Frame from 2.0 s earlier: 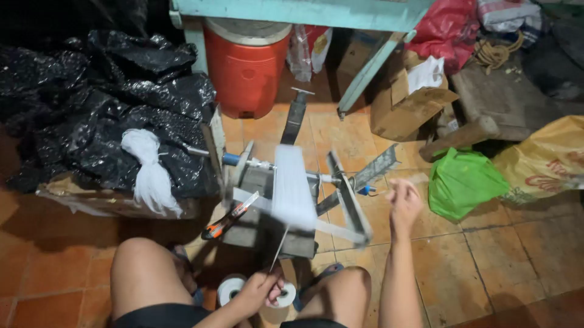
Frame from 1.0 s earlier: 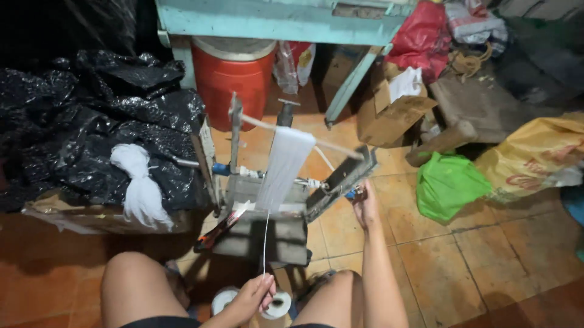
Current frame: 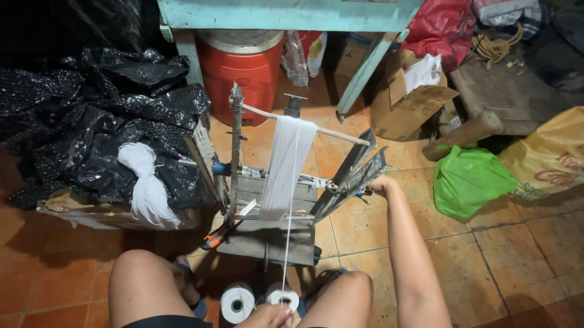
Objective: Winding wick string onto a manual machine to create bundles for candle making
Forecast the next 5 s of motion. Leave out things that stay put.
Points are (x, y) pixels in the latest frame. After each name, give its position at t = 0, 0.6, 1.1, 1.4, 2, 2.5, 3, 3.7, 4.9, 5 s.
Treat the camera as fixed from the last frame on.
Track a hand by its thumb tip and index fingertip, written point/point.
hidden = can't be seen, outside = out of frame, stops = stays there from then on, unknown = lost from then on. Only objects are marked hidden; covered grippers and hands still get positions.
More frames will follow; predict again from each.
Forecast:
white wick string strand: (287, 251) (288, 249) (291, 266) (297, 271) (284, 257) (281, 249) (285, 252) (276, 278) (281, 247) (279, 250)
left hand: (292, 308)/(288, 326) (300, 306)/(294, 318) (299, 311)/(296, 327) (295, 313)/outside (278, 297)/(275, 313) (278, 289)/(280, 308) (281, 290)/(278, 307) (276, 302)/(281, 297) (279, 290)/(279, 305) (282, 289)/(281, 304)
right hand: (357, 182)/(358, 181) (330, 179)/(326, 171) (370, 192)/(372, 194) (387, 210)/(379, 206) (385, 208)/(383, 205) (400, 151)/(396, 164) (399, 184)/(390, 199) (385, 226)/(374, 230) (394, 138)/(392, 152) (395, 163)/(391, 170)

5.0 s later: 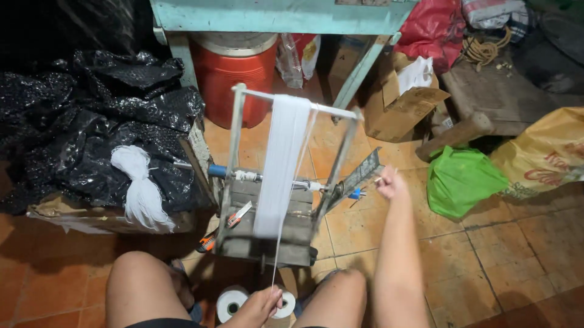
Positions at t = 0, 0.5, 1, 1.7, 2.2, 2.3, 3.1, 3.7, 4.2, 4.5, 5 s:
white wick string strand: (277, 252) (286, 255) (273, 261) (280, 247) (280, 248) (275, 271) (275, 267) (285, 240) (275, 278) (281, 244) (279, 262)
right hand: (390, 165)/(387, 171) (406, 181)/(399, 187) (390, 219)/(393, 220) (371, 206)/(368, 205) (369, 159)/(369, 152) (365, 168)/(364, 166) (376, 174)/(380, 173) (387, 151)/(382, 158) (389, 220)/(381, 224) (388, 150)/(383, 158) (389, 210)/(383, 211)

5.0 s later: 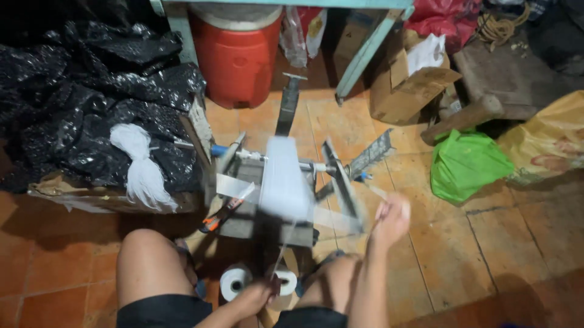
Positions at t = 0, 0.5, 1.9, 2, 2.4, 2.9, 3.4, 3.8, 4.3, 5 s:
hand-cranked metal winding reel: (283, 170) (285, 162) (294, 169) (296, 170) (291, 164) (287, 162) (279, 167) (285, 161) (280, 170) (282, 169)
white wick string strand: (281, 253) (282, 236) (282, 227) (282, 229) (277, 234) (276, 236) (264, 268) (273, 236) (271, 264) (274, 251)
left hand: (277, 289)/(271, 300) (277, 276)/(275, 293) (267, 281)/(265, 295) (266, 283)/(264, 297) (263, 291)/(262, 303) (264, 293)/(264, 306) (264, 291)/(267, 303) (269, 284)/(271, 297) (269, 291)/(267, 305) (267, 296)/(267, 303)
right hand: (394, 203)/(389, 204) (377, 189)/(366, 190) (347, 196)/(350, 196) (359, 194)/(358, 190) (360, 193)/(367, 184) (346, 213)/(338, 216) (404, 211)/(398, 219) (387, 146)/(387, 151) (403, 180)/(387, 191) (394, 192)/(383, 200)

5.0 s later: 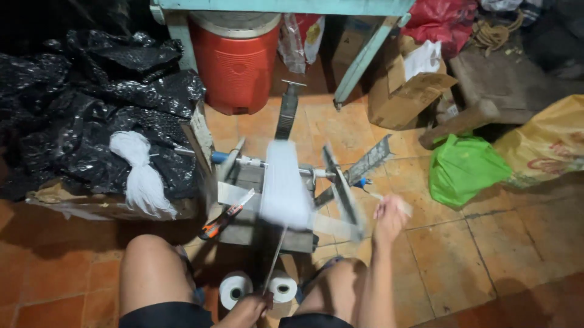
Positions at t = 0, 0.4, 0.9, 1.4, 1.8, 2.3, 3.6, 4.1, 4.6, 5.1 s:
white wick string strand: (276, 258) (272, 271) (276, 262) (267, 271) (271, 257) (272, 268) (264, 270) (267, 268) (276, 237) (262, 271)
right hand: (395, 199)/(384, 207) (390, 179)/(385, 183) (410, 171)/(396, 183) (385, 219)/(372, 220) (391, 155)/(391, 162) (394, 201)/(383, 205) (374, 210)/(372, 213) (380, 171)/(378, 171) (399, 160)/(394, 174) (386, 206)/(380, 214)

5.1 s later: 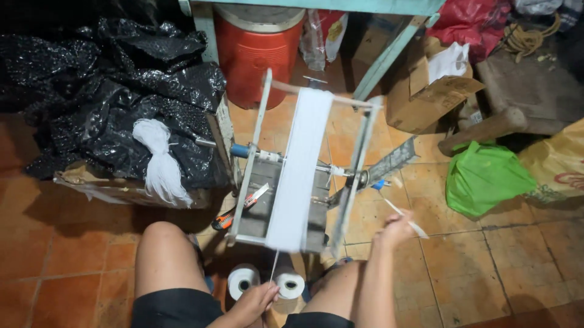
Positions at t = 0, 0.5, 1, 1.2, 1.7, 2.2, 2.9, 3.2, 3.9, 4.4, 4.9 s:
white wick string strand: (275, 265) (278, 257) (281, 235) (272, 259) (279, 229) (263, 258) (266, 249) (261, 237) (272, 221) (278, 220) (268, 224)
left hand: (275, 291)/(275, 298) (275, 282)/(273, 296) (274, 280)/(273, 293) (271, 277)/(271, 289) (271, 278)/(271, 289) (264, 276)/(263, 290) (266, 262)/(269, 269) (255, 259)/(257, 273) (255, 265)/(257, 275) stops
right hand: (405, 208)/(397, 216) (390, 176)/(390, 177) (418, 146)/(413, 148) (393, 182)/(398, 181) (428, 155)/(419, 158) (404, 207)/(399, 214) (391, 171)/(391, 174) (374, 192)/(376, 194) (356, 210)/(351, 210) (277, 162)/(308, 160) (284, 170)/(302, 163)

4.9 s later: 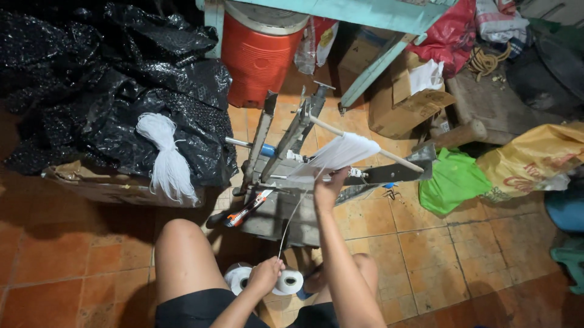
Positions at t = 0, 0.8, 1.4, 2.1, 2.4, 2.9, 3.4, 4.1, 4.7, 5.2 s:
hand-cranked metal winding reel: (328, 161) (326, 164) (328, 163) (319, 162) (324, 162) (309, 164) (319, 176) (325, 177) (316, 176) (315, 164)
white wick string strand: (290, 220) (296, 220) (297, 220) (299, 226) (284, 243) (288, 238) (285, 241) (286, 221) (283, 238) (285, 211)
left hand: (281, 260)/(282, 270) (279, 262)/(282, 273) (279, 265)/(283, 274) (292, 267)/(295, 278) (282, 264)/(286, 274) (286, 261)/(290, 273) (277, 266)/(275, 276) (274, 262)/(276, 270) (276, 258)/(276, 270) (278, 255)/(280, 268)
right hand: (320, 168)/(337, 163) (309, 167)/(313, 157) (322, 168)/(327, 162) (375, 202)/(373, 198) (406, 228)/(412, 213) (408, 159)/(409, 160) (433, 177)/(426, 180) (429, 171)/(430, 179) (438, 192)/(427, 197) (395, 193)/(397, 195)

